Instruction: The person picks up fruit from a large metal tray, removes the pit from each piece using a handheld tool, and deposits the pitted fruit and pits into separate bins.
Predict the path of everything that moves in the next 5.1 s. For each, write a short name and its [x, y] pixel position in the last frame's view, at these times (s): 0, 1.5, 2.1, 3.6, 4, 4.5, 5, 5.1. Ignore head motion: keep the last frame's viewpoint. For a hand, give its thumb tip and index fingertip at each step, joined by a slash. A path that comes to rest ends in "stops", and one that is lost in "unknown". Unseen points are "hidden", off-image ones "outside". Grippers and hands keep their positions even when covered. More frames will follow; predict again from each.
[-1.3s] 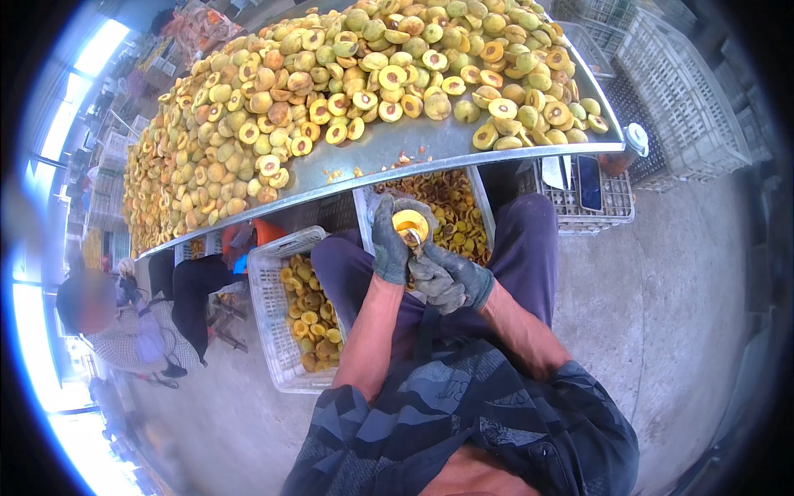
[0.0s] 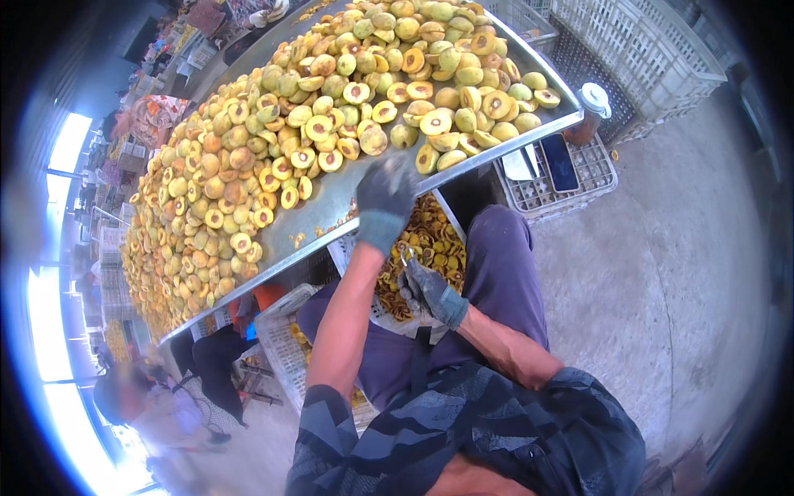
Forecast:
metal pitting tool: [407, 258] [379, 276] [376, 286] [372, 296] [374, 295] [373, 302] [368, 311] [363, 314]
yellow peach half: [427, 157] [340, 269] [359, 284] [350, 297] [352, 296] [354, 300] [362, 300] [359, 304]
left hand: [409, 174]/[400, 159] [321, 267]/[340, 244] [341, 273]/[356, 258] [331, 295]/[349, 269] [332, 287]/[348, 266] [327, 298]/[356, 273] [338, 294]/[367, 282] [331, 292]/[364, 283]
right hand: [413, 254]/[404, 284] [381, 283]/[385, 288] [380, 292]/[381, 283] [372, 303]/[370, 321] [371, 303]/[372, 304] [372, 308]/[368, 325] [370, 316]/[379, 340] [368, 319]/[380, 343]

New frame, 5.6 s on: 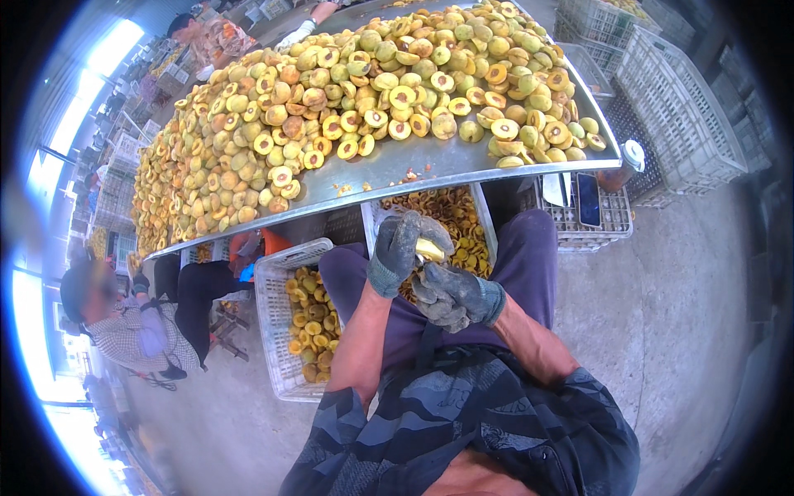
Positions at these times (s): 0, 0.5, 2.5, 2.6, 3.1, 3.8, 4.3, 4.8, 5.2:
metal pitting tool: [421, 260] [427, 243] [413, 227] [413, 227] [413, 234] [412, 238] [413, 235] [423, 237] [425, 237]
yellow peach half: [429, 249] [313, 248] hidden hidden hidden hidden hidden hidden hidden
yellow peach half: [347, 149] [347, 149] [405, 212] [404, 213] [407, 217] [409, 223] [403, 220] hidden hidden
left hand: [414, 214]/[440, 238] [299, 233]/[314, 233] [394, 206]/[402, 184] [387, 205]/[401, 185] [372, 200]/[410, 198] [370, 194]/[422, 208] [368, 190]/[413, 209] [264, 266]/[260, 268] [364, 164]/[349, 161]
right hand: [430, 263]/[435, 294] [438, 247]/[440, 276] [421, 231]/[418, 231] [420, 231]/[417, 231] [418, 239]/[413, 238] [419, 243]/[410, 266] [427, 242]/[430, 270] [428, 243]/[427, 265] [429, 244]/[428, 262]

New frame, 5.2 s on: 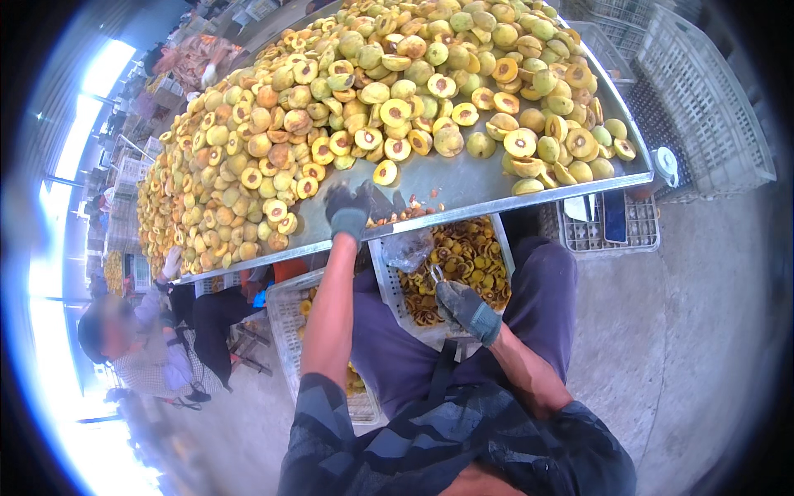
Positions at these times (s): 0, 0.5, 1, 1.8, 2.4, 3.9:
metal pitting tool: [437, 274] [441, 271] [424, 280] [418, 303] [436, 280] [434, 286]
yellow peach half: [385, 172] [387, 197] [411, 271] [410, 294] [346, 282] hidden
yellow-green peach half: hidden hidden [426, 202] [426, 202] [426, 202] [423, 279]
left hand: [368, 186]/[351, 183] [396, 196]/[390, 184] [382, 259]/[408, 232] [377, 269]/[427, 277] [333, 278]/[347, 270] [407, 289]/[409, 248]
right hand: [440, 282]/[440, 300] [445, 283]/[440, 297] [428, 294]/[425, 297] [426, 314]/[424, 330] [449, 286]/[445, 313] [440, 294]/[437, 308]

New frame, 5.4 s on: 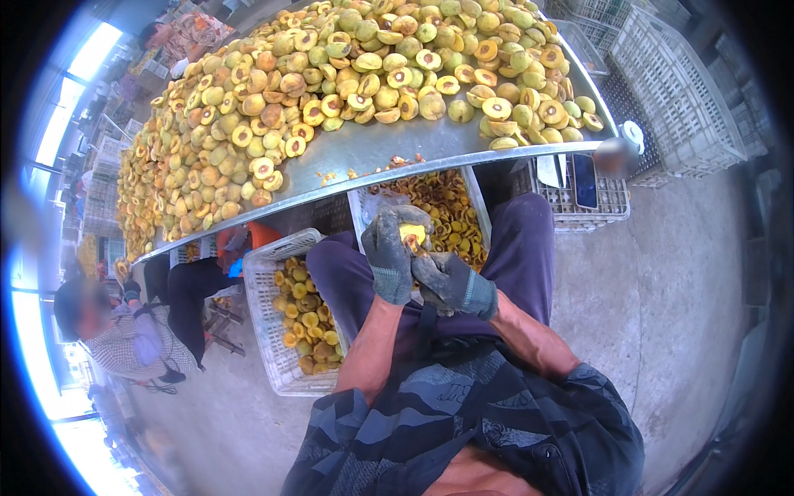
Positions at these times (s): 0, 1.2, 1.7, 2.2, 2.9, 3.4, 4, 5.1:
metal pitting tool: [417, 249] [408, 258] [420, 235] [422, 235] [423, 244] [420, 243] [421, 224] [411, 229]
yellow-green peach half: [412, 236] [411, 244] [378, 227] hidden hidden hidden hidden hidden
yellow peach half: [387, 115] [387, 115] [387, 115] [387, 115] [387, 115] [391, 124] [399, 196] [403, 218]
left hand: [390, 211]/[418, 217] [391, 211]/[416, 235] [370, 216]/[382, 202] [336, 234]/[332, 221] [394, 146]/[384, 136] [387, 120]/[386, 125] [397, 204]/[400, 182] [364, 197]/[408, 194]
right hand: [417, 262]/[412, 283] [419, 261]/[428, 288] [428, 250]/[430, 265] [417, 239]/[425, 241] [421, 247]/[430, 252] [419, 250]/[429, 253] [426, 232]/[428, 239] [416, 234]/[408, 246]

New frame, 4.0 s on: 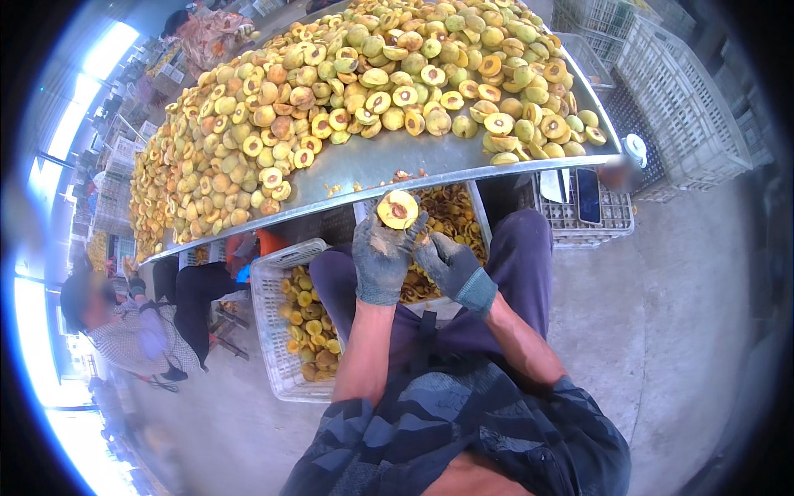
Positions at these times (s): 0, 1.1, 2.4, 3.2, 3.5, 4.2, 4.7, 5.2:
metal pitting tool: [419, 237] [409, 242] [410, 251] [424, 235] [418, 242] [418, 228] [417, 236] [419, 238]
yellow peach half: [397, 210] [401, 231] [364, 237] hidden hidden hidden hidden hidden
yellow peach half: [414, 122] [414, 122] [414, 122] [414, 122] [412, 128] [384, 189] [414, 221] [411, 225]
left hand: [395, 217]/[400, 196] [364, 210]/[406, 208] [332, 220]/[360, 217] [387, 164]/[379, 150] [406, 135]/[410, 117] [370, 176]/[389, 169] [389, 222]/[408, 203] [410, 214]/[421, 202]
right hand: [423, 245]/[426, 253] [413, 247]/[406, 258] [421, 249]/[430, 279] [426, 241]/[422, 264] [418, 250]/[418, 268] [420, 242]/[415, 257] [423, 242]/[419, 262] [424, 242]/[420, 262]

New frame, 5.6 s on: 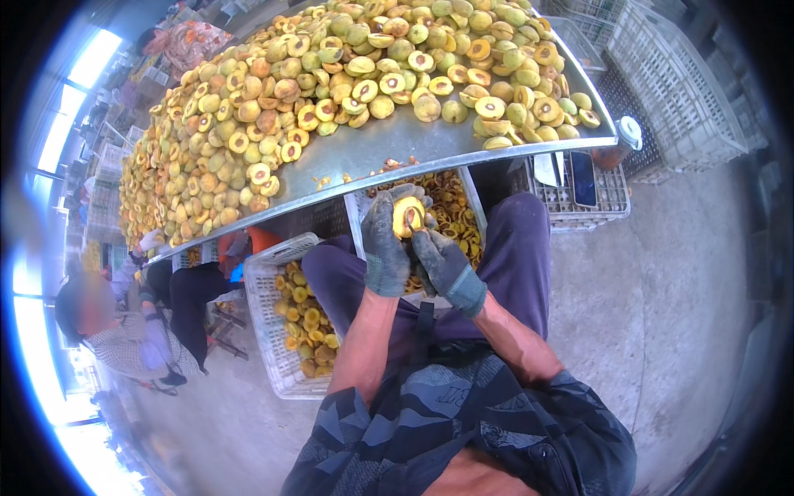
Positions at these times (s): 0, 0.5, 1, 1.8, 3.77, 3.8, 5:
metal pitting tool: [416, 228] [408, 237] [409, 240] [402, 253] [425, 233] [426, 233] [410, 222]
yellow peach half: [408, 217] [402, 225] [404, 224] [409, 241] hidden hidden hidden
left hand: [384, 198]/[411, 191] [376, 201]/[408, 202] [377, 200]/[413, 207] [402, 205]/[420, 236] [363, 123]/[362, 126] [364, 121]/[364, 125] [335, 199]/[346, 178]
right hand: [419, 232]/[412, 252] [411, 242]/[405, 257] [408, 247]/[402, 261] [416, 253]/[422, 286] [429, 239]/[426, 264] [429, 239]/[426, 264] [415, 235]/[413, 257]

